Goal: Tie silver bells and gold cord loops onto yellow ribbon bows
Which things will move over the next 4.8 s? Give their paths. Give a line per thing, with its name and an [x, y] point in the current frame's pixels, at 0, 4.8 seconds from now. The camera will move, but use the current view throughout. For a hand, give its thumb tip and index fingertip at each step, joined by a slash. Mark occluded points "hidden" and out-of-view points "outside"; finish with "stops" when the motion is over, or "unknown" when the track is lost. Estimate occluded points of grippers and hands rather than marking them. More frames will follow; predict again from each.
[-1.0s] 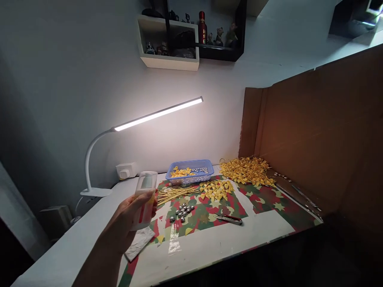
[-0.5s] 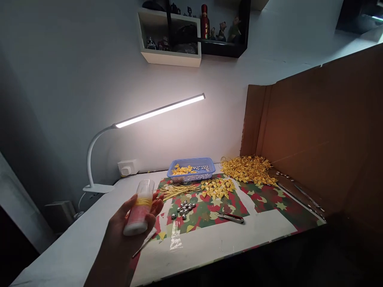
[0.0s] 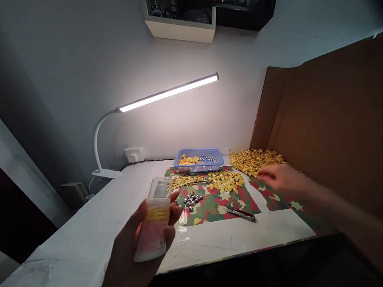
small plastic bottle wound with yellow thread: [155, 219] [225, 190]
right hand: [259, 174]/[262, 176] [203, 212]/[204, 194]

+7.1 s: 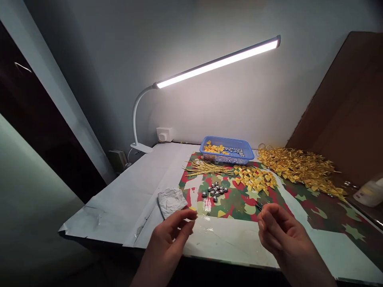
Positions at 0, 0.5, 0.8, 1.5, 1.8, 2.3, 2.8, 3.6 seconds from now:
thin yellow thread: [194, 210] [190, 212] [190, 213] [211, 222] [215, 224] [227, 228] [237, 244] [235, 247]
left hand: [200, 221]/[201, 216] [186, 210]/[195, 211] [185, 210]/[192, 210] [207, 225]/[212, 233] [210, 225]/[210, 233] [215, 229]/[214, 234] [232, 241]/[232, 256] [232, 243]/[224, 267]
right hand: [260, 210]/[260, 223] [222, 225]/[218, 235] [211, 227]/[209, 238] [220, 219]/[221, 229] [228, 217]/[230, 230] [238, 216]/[236, 211] [238, 238]/[237, 217] [233, 245]/[228, 213]

